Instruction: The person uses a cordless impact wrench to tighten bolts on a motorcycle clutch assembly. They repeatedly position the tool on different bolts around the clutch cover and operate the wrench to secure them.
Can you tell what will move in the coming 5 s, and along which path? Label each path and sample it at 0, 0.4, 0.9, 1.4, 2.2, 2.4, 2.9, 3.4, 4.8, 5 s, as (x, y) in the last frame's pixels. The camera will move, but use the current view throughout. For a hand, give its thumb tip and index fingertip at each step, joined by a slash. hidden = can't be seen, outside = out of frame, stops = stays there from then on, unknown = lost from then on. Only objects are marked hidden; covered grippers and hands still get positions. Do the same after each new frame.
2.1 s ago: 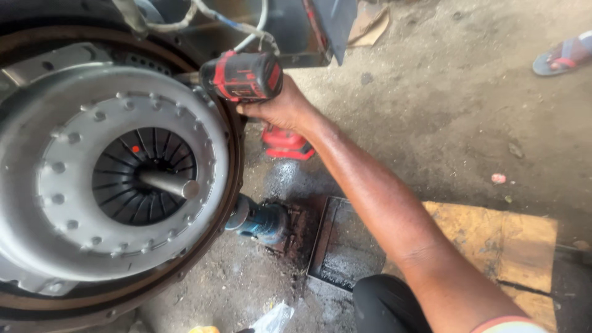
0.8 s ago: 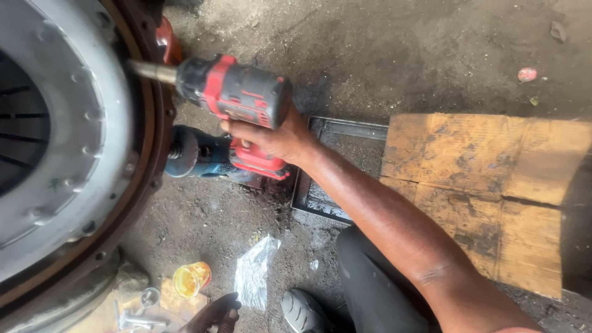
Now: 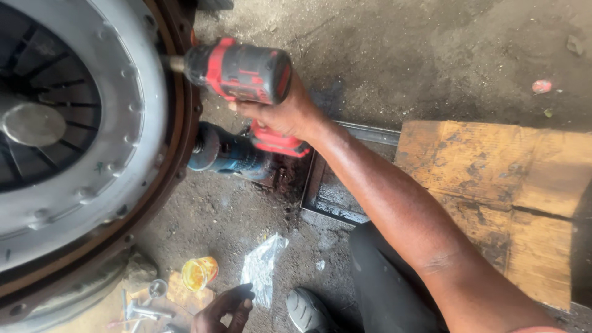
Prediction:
red and black cordless impact wrench: (246, 81) (252, 85) (245, 142) (242, 160) (259, 135) (269, 135) (324, 126) (298, 142) (270, 126) (268, 128)
long steel socket: (174, 63) (179, 58) (182, 127) (187, 134) (200, 124) (204, 121) (209, 121) (209, 121) (208, 114) (206, 111)
left hand: (249, 300)/(245, 283) (251, 298)/(249, 278) (254, 299)/(253, 278) (264, 295)/(261, 272) (276, 286)/(274, 267) (272, 285)/(270, 264) (267, 267)/(263, 244) (211, 134)/(226, 119) (201, 115)/(216, 109) (200, 119)/(222, 106)
right hand: (233, 112)/(239, 79) (241, 112)/(247, 90) (236, 163)/(240, 151) (237, 159)/(243, 150) (252, 155)/(254, 142) (262, 154)/(262, 138) (305, 142)/(307, 130) (287, 161)/(290, 149) (253, 147)/(256, 131) (249, 151)/(250, 137)

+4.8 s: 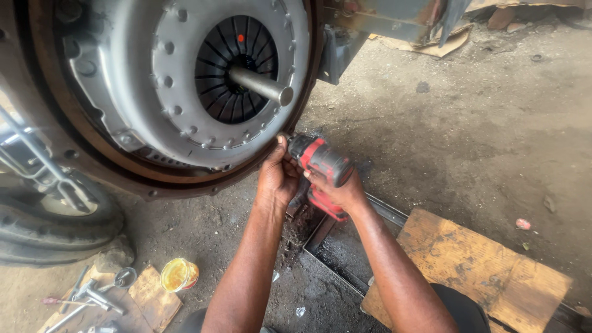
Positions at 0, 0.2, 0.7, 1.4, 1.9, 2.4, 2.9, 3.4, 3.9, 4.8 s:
red and black cordless impact wrench: (324, 165) (325, 164) (326, 164) (336, 159) (336, 163) (334, 162) (341, 162) (346, 156) (352, 152) (349, 156)
long steel socket: (284, 138) (286, 135) (286, 137) (290, 138) (294, 135) (296, 132) stops
left hand: (281, 136)/(291, 137) (281, 138)/(298, 136) (282, 138)/(294, 138) (287, 140)/(297, 139) (291, 137)/(304, 136) (298, 133)/(309, 146) (298, 129)/(305, 134) (298, 129)/(304, 133) (300, 131)/(304, 136) (301, 132)/(308, 132)
right hand: (305, 174)/(311, 164) (306, 173)/(309, 165) (312, 174)/(318, 162) (339, 160)/(334, 148) (317, 171)/(322, 161) (308, 166)/(310, 162) (317, 169)/(320, 162) (334, 166)/(342, 161) (358, 140)/(341, 134) (328, 172)/(334, 159)

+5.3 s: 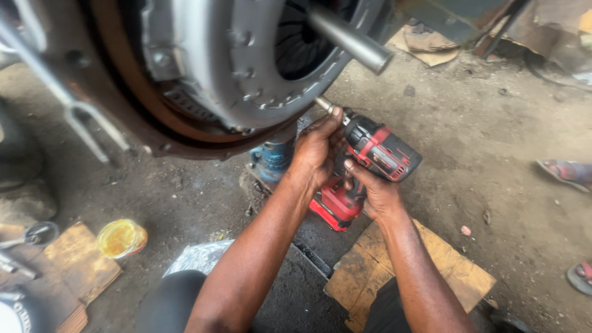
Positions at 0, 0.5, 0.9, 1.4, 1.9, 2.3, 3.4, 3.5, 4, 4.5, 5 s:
red and black cordless impact wrench: (375, 157) (386, 167) (356, 152) (336, 145) (332, 140) (330, 143) (378, 149) (402, 146) (558, 42) outside outside
long steel socket: (327, 105) (349, 116) (314, 109) (306, 103) (300, 102) (302, 107) (342, 101) (366, 90) outside outside outside
left hand: (336, 110)/(347, 114) (359, 128)/(370, 124) (321, 107)/(345, 117) (300, 105)/(326, 109) (296, 98)/(317, 105) (297, 106)/(315, 105) (353, 116)/(369, 115) (374, 107)/(391, 107) outside outside outside
right hand: (345, 164)/(353, 152) (363, 170)/(359, 165) (337, 163)/(343, 154) (314, 157)/(319, 149) (309, 153)/(315, 140) (312, 152)/(318, 141) (355, 158)/(360, 148) (373, 153)/(378, 142) (477, 67)/(513, 23) outside outside

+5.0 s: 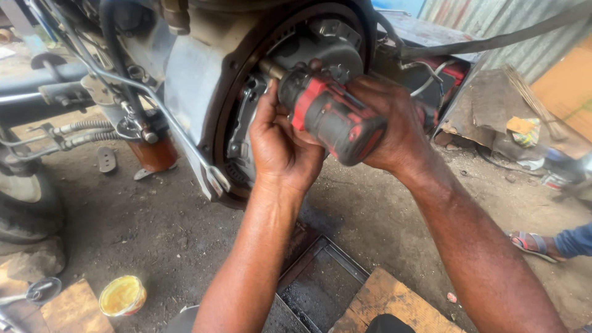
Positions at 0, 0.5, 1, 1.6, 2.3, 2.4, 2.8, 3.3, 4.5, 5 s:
red and black cordless impact wrench: (331, 113) (340, 126) (377, 90) (351, 58) (356, 71) (370, 66) (400, 111) (320, 236) (274, 224) (393, 228)
long steel socket: (272, 68) (277, 66) (313, 43) hidden hidden hidden (337, 56) (280, 178) (236, 172) (369, 161)
left hand: (269, 85)/(298, 74) (287, 85)/(317, 78) (316, 64)/(344, 56) (293, 47)/(327, 42) (300, 33)/(328, 35) (302, 34)/(324, 30) (335, 79)/(354, 74) (279, 190)/(306, 184) (236, 175)/(254, 178) (371, 181)/(380, 191)
right hand: (324, 122)/(334, 106) (339, 127)/(345, 113) (357, 111)/(363, 83) (344, 79)/(353, 59) (350, 94)/(357, 71) (351, 93)/(357, 64) (374, 123)/(382, 96) (297, 244)/(305, 226) (266, 230)/(271, 217) (355, 228)/(359, 213)

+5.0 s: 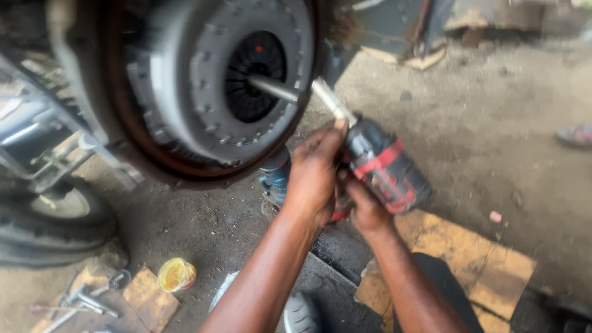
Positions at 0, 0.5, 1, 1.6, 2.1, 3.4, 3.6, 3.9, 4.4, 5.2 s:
red and black cordless impact wrench: (381, 168) (365, 102) (337, 59) (339, 38) (344, 37) (338, 1) outside outside outside (332, 6)
long steel socket: (331, 100) (334, 46) (315, 16) (310, 9) (311, 10) outside outside outside outside outside
left hand: (337, 123)/(353, 131) (327, 68)/(341, 75) (300, 41)/(325, 32) (294, 19)/(323, 3) (300, 26)/(327, 6) outside outside outside outside outside
right hand: (344, 176)/(345, 160) (342, 118)/(346, 105) (321, 82)/(327, 57) (330, 69)/(328, 45) (325, 67)/(331, 39) (320, 33)/outside (327, 30)/outside (322, 31)/outside (326, 31)/outside (316, 39)/(322, 15)

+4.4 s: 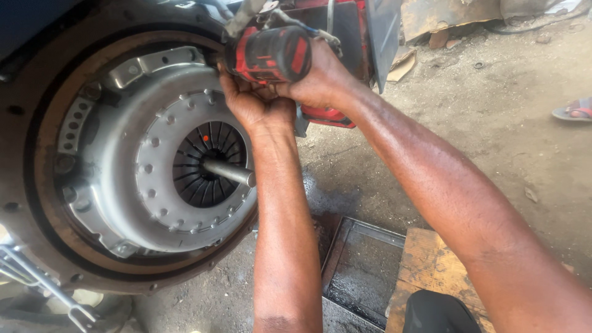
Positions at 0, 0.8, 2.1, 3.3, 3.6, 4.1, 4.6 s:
red and black cordless impact wrench: (270, 59) (265, 85) (212, 96) (257, 178) (321, 231) (355, 296) (353, 297)
long steel socket: (201, 66) (160, 82) hidden hidden outside outside (291, 330)
left hand: (219, 68)/(238, 44) (187, 91)/(211, 67) (135, 97)/(150, 66) (151, 168)/(205, 153) (207, 323)/(221, 307) outside outside/(288, 329)
right hand: (277, 94)/(268, 60) (260, 115)/(259, 94) (218, 116)/(208, 92) (246, 206)/(244, 190) (303, 251)/(295, 234) (344, 313)/(346, 311) (347, 313)/(347, 309)

